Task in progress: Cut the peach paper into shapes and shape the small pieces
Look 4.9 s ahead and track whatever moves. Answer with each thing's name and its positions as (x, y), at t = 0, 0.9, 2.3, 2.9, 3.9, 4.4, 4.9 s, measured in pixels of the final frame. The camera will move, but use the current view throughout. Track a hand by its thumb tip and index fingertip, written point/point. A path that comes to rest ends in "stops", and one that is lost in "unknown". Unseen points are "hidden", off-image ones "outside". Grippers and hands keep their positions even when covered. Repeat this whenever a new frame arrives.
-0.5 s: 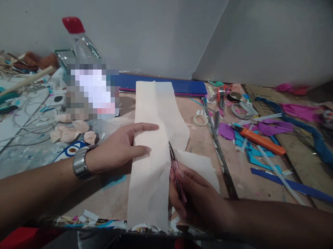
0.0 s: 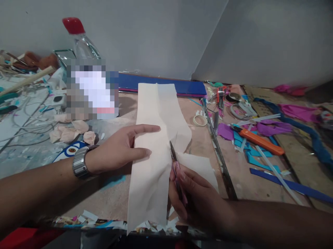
left hand: (154, 153)/(161, 130) (155, 154)/(162, 127) (156, 156)/(163, 128) (157, 160)/(164, 130) (156, 150)/(160, 126) (157, 159)/(163, 133) (155, 157)/(162, 129)
right hand: (175, 167)/(170, 182) (175, 166)/(169, 180) (176, 164)/(172, 179) (178, 164)/(172, 177) (178, 164)/(174, 179) (178, 164)/(170, 180) (178, 163)/(177, 185)

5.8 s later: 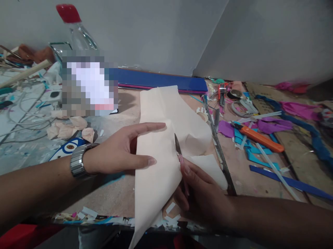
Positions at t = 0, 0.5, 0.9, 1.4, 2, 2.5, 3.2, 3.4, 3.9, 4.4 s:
peach paper sheet: (160, 154) (160, 154) (160, 154) (161, 154) (157, 157) (160, 161) (161, 163) stops
left hand: (157, 161)/(166, 127) (158, 160)/(165, 126) (158, 160)/(164, 126) (159, 162)/(165, 127) (158, 143)/(158, 119) (160, 161)/(164, 126) (161, 161)/(163, 124) (160, 162)/(163, 124) (159, 161)/(163, 124) (160, 168)/(165, 126)
right hand: (180, 160)/(174, 180) (180, 160)/(177, 184) (179, 160)/(175, 181) (179, 160)/(173, 180) (176, 164)/(175, 185) (177, 162)/(164, 166) (178, 163)/(161, 159) (178, 163)/(160, 158) (176, 162)/(160, 158) (179, 160)/(168, 167)

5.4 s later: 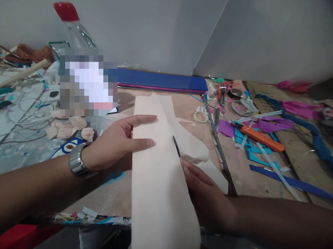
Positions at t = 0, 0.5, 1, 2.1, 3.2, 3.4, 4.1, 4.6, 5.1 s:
left hand: (159, 142)/(158, 118) (156, 144)/(155, 115) (156, 150)/(159, 118) (157, 150)/(160, 119) (157, 155)/(162, 121) (158, 156)/(162, 121) (159, 155)/(160, 120) (158, 162)/(163, 122) (160, 162)/(164, 120)
right hand: (179, 164)/(170, 170) (179, 169)/(168, 163) (177, 162)/(167, 182) (178, 164)/(179, 182) (178, 161)/(178, 182) (179, 160)/(170, 176) (179, 162)/(170, 170) (182, 159)/(184, 186) (178, 161)/(176, 174)

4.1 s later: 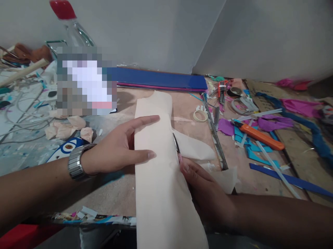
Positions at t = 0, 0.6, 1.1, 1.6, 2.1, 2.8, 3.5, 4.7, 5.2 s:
left hand: (158, 154)/(159, 119) (158, 161)/(162, 121) (159, 161)/(163, 119) (158, 148)/(158, 118) (157, 152)/(161, 121) (158, 149)/(159, 117) (159, 152)/(164, 121) (160, 157)/(165, 123) (159, 155)/(161, 120)
right hand: (179, 161)/(169, 169) (181, 158)/(183, 185) (177, 160)/(175, 173) (183, 158)/(185, 182) (181, 158)/(183, 182) (181, 157)/(182, 184) (179, 160)/(178, 180) (181, 156)/(185, 187) (183, 156)/(183, 182)

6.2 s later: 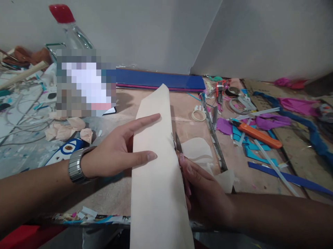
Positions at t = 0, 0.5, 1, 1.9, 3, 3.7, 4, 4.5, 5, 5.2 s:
left hand: (156, 156)/(160, 117) (156, 160)/(161, 117) (157, 163)/(163, 121) (156, 146)/(159, 120) (155, 145)/(157, 114) (155, 152)/(160, 115) (155, 150)/(158, 114) (154, 148)/(155, 114) (156, 153)/(158, 115) (156, 154)/(158, 115)
right hand: (181, 157)/(185, 188) (181, 158)/(183, 186) (181, 157)/(183, 187) (180, 159)/(182, 186) (178, 161)/(179, 182) (176, 161)/(171, 173) (178, 163)/(175, 176) (178, 163)/(179, 183) (176, 160)/(177, 183) (174, 162)/(169, 172)

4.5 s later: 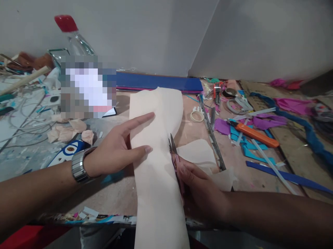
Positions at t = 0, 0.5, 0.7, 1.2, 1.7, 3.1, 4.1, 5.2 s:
peach paper sheet: (156, 164) (156, 165) (157, 165) (157, 164) (159, 165) (157, 167) (157, 169) (158, 172)
left hand: (154, 148)/(154, 115) (155, 152)/(157, 116) (155, 153)/(157, 116) (155, 155)/(158, 116) (155, 161)/(161, 119) (157, 149)/(159, 121) (156, 156)/(161, 122) (157, 163)/(165, 125)
right hand: (176, 162)/(178, 181) (175, 159)/(176, 182) (173, 160)/(169, 171) (176, 158)/(178, 176) (178, 159)/(180, 180) (177, 164)/(177, 181) (177, 162)/(173, 177) (178, 158)/(173, 174)

